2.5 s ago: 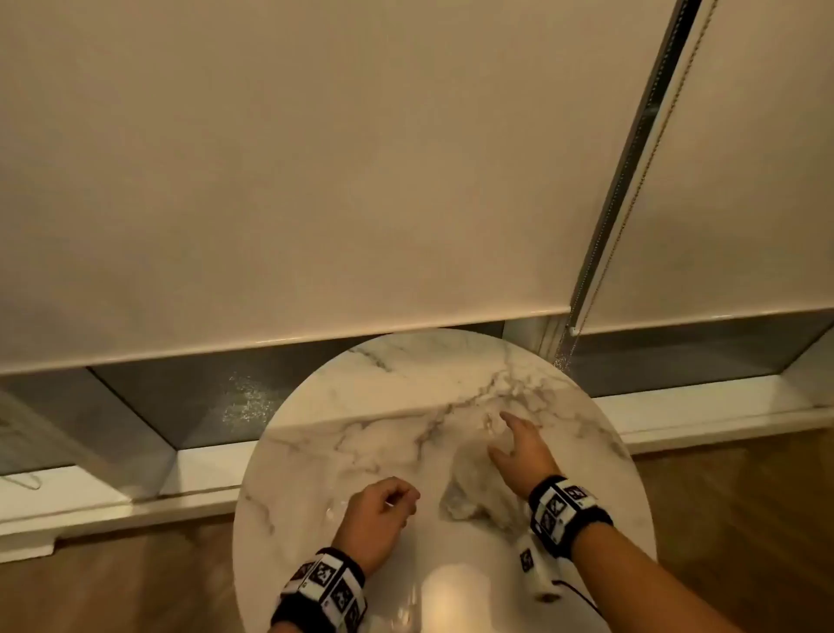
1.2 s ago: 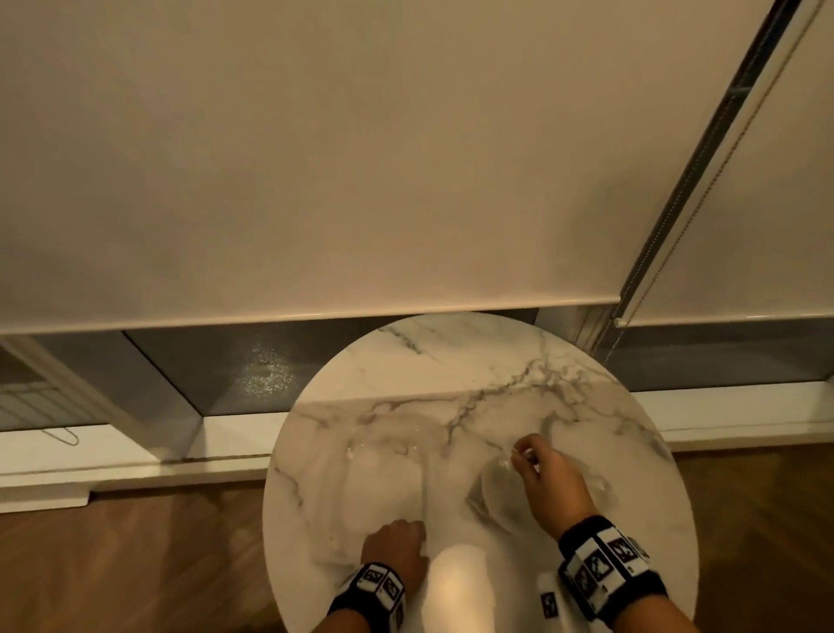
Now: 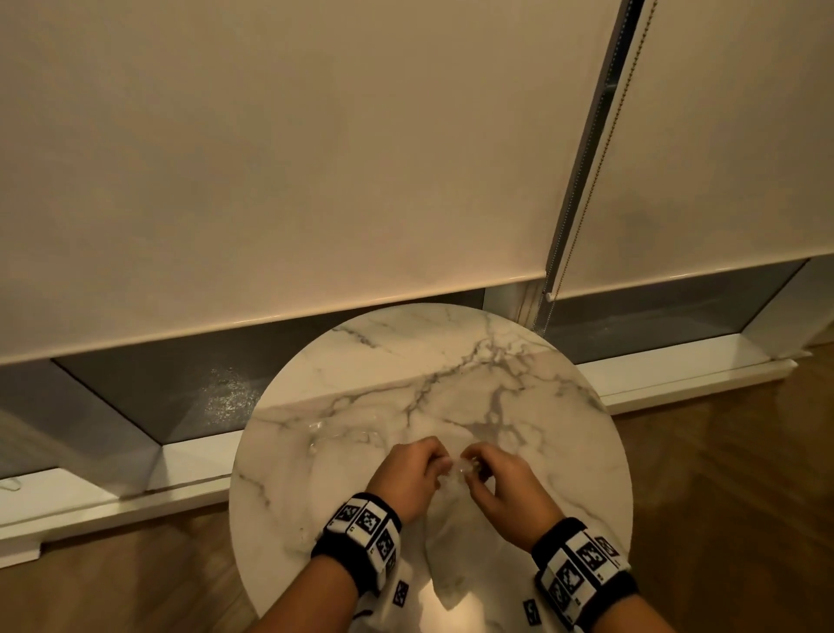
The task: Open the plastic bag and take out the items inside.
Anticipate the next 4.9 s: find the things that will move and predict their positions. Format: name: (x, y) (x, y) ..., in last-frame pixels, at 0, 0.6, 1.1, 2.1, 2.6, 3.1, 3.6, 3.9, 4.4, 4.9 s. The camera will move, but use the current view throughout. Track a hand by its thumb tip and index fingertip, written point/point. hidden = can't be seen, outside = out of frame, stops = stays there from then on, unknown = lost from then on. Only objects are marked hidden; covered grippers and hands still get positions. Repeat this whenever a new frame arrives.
translucent plastic bag: (459, 538) (492, 524) (503, 506) (477, 465) (476, 462) (476, 396) (467, 394) (464, 409) (456, 417) (460, 419)
left hand: (447, 457)/(447, 467) (473, 453)/(475, 432) (460, 442)/(460, 453) (469, 439)/(475, 421) (469, 413)/(467, 419) (438, 342)/(444, 342) (441, 420)/(445, 414) (428, 463)/(434, 463) (475, 472)/(469, 449) (473, 453)/(473, 443)
right hand: (467, 474)/(460, 462) (474, 457)/(466, 433) (483, 445)/(465, 423) (480, 434)/(487, 444) (485, 412)/(501, 419) (500, 350)/(508, 350) (499, 442)/(516, 454) (495, 466)/(498, 472) (497, 479)/(501, 474) (530, 457)/(523, 456)

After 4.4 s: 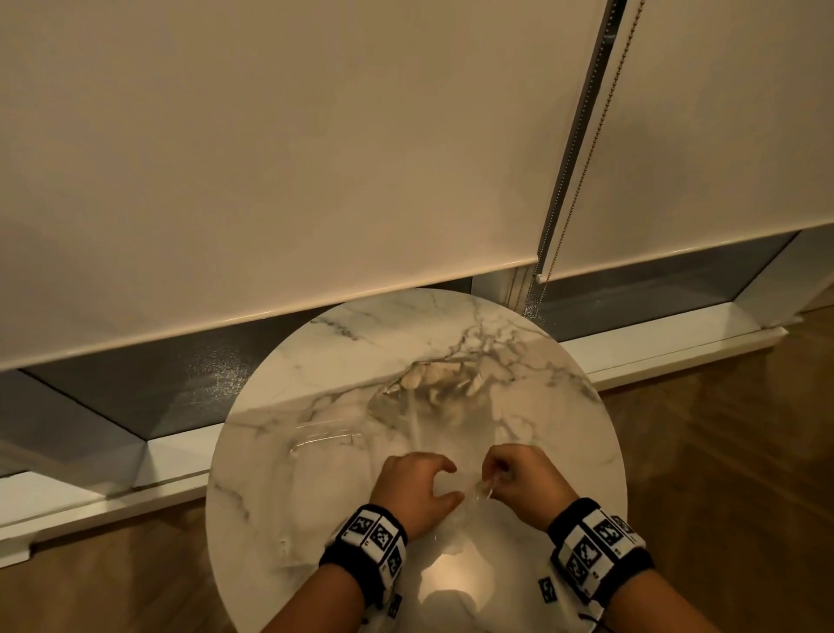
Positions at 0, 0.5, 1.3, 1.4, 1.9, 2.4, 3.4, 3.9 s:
translucent plastic bag: (440, 428) (445, 431) (455, 424) (460, 425) (439, 412) (428, 413) (453, 419) (456, 426)
left hand: (462, 486)/(455, 458) (459, 468)/(459, 455) (391, 426)/(411, 428) (384, 425)/(406, 432) (453, 448)/(457, 414) (447, 435)/(453, 407) (422, 450)/(437, 447) (443, 471)/(454, 441)
right hand: (485, 491)/(489, 488) (521, 467)/(513, 467) (512, 469)/(508, 464) (525, 474)/(528, 474) (485, 454)/(454, 443) (429, 473)/(433, 428) (532, 412)/(525, 419) (530, 411)/(522, 414)

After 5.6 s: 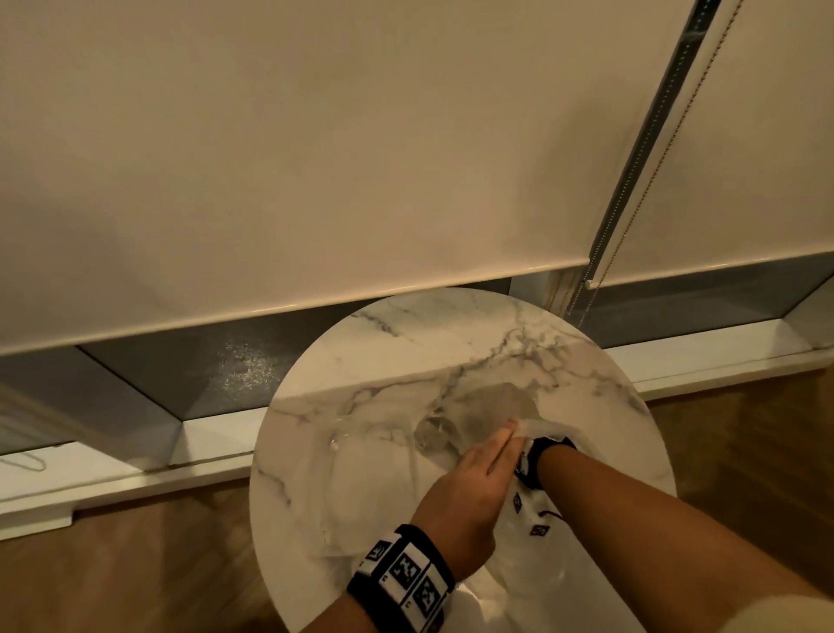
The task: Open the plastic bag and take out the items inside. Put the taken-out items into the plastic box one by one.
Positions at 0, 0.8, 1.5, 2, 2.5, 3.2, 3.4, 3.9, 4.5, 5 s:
translucent plastic bag: (482, 428) hidden hidden (492, 409) (486, 412) (494, 408) stops
bunch of tea bags: hidden hidden hidden (524, 459) (565, 466) (452, 459) (410, 473) (325, 478) (302, 468) (301, 468)

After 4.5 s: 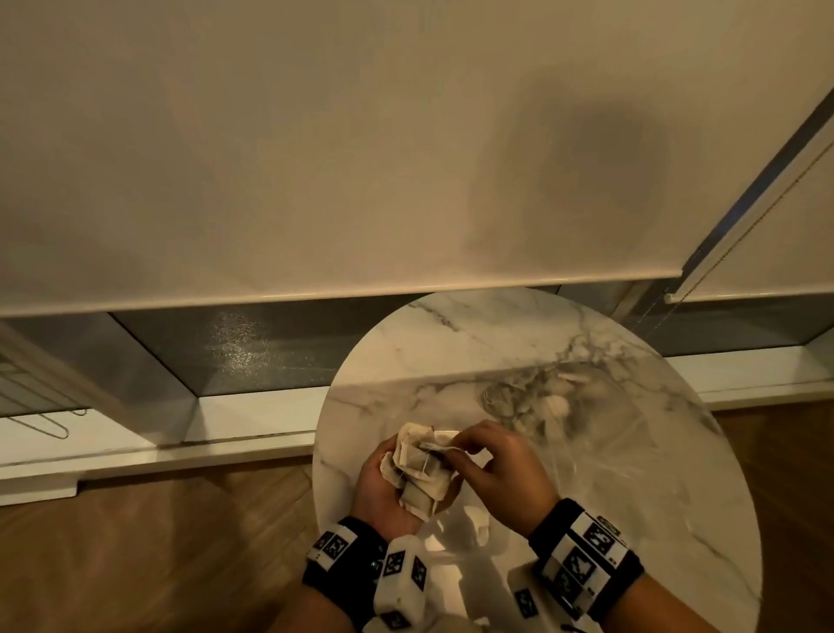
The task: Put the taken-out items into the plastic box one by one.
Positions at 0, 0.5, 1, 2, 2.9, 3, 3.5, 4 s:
bunch of tea bags: (418, 470) (393, 466) (366, 476) (352, 484) (367, 485) stops
tea bag: (437, 448) (438, 436) (453, 409) (402, 435) stops
right hand: (451, 452)/(451, 455) (456, 426)/(452, 427) (470, 406)/(467, 402) (413, 428)/(414, 431) (404, 449)/(422, 441) (403, 445)/(422, 442) (413, 445)/(424, 442) (379, 481)/(387, 478)

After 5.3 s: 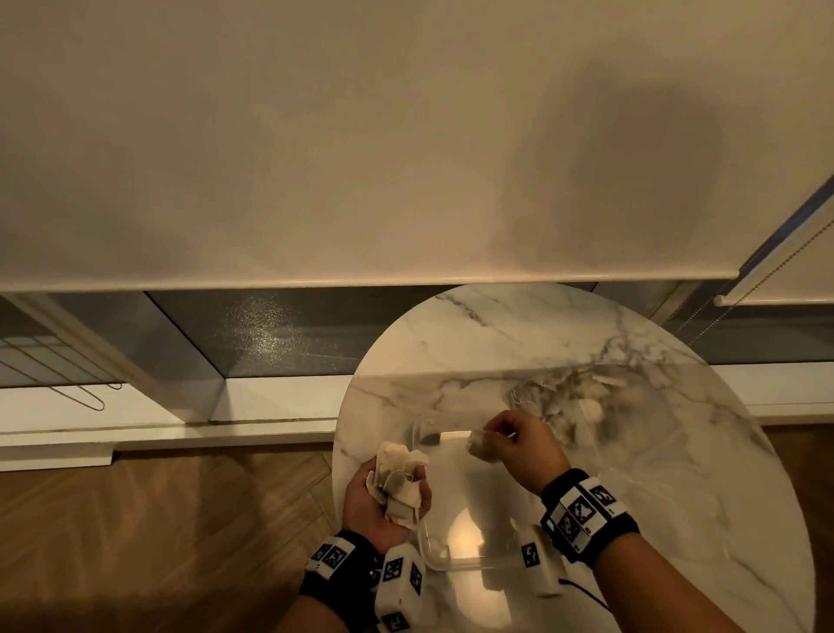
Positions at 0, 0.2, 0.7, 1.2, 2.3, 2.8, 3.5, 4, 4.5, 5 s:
bunch of tea bags: (397, 482) (400, 482) (395, 479) (390, 481) (391, 483) (388, 486) (418, 469) (408, 460) (401, 462) (394, 467)
tea bag: (481, 445) (497, 460) (490, 437) (488, 427) (488, 425) (488, 425) hidden hidden hidden hidden
tea bag: hidden hidden hidden hidden hidden hidden hidden (419, 465) (413, 455) (448, 436)
left hand: (390, 457)/(419, 463) (393, 456)/(422, 463) (387, 452)/(416, 458) (381, 453)/(411, 458) (381, 457)/(413, 462) (378, 456)/(410, 460) (411, 444)/(432, 441) (397, 433)/(430, 430) (396, 436)/(421, 433) (387, 439)/(413, 437)
right hand: (482, 434)/(485, 439) (493, 460)/(491, 460) (502, 428)/(496, 431) (505, 415)/(501, 415) (506, 409)/(505, 417) (493, 420)/(497, 401) (432, 477)/(442, 478) (430, 457)/(443, 460) (429, 450)/(431, 459) (459, 436)/(462, 421)

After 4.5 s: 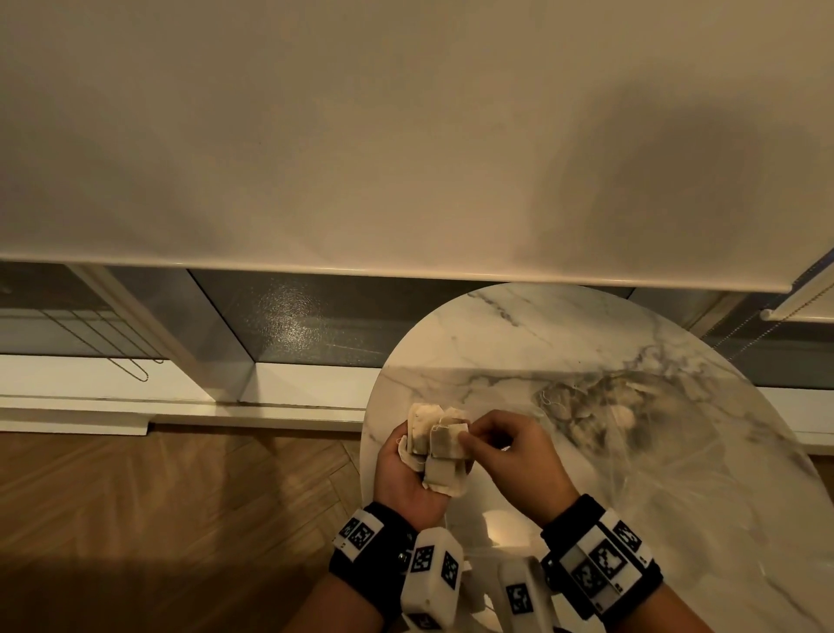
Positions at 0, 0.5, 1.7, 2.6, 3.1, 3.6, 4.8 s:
bunch of tea bags: (433, 448) (425, 452) (373, 464) (376, 469) (378, 467) (379, 463) (415, 433)
tea bag: (448, 440) (482, 425) (458, 429) (454, 427) (454, 426) (456, 424) hidden
tea bag: hidden (434, 474) (384, 483) (386, 489) (387, 488) (388, 483) (448, 451)
left hand: (430, 421)/(453, 421) (419, 425)/(446, 425) (363, 441)/(397, 441) (366, 444)/(400, 444) (367, 442)/(404, 444) (367, 442)/(405, 442) (412, 414)/(441, 412)
right hand: (463, 437)/(466, 445) (493, 425)/(497, 412) (461, 437)/(462, 429) (465, 427)/(467, 431) (457, 421)/(460, 427) (454, 419)/(475, 432) (453, 451)/(464, 463)

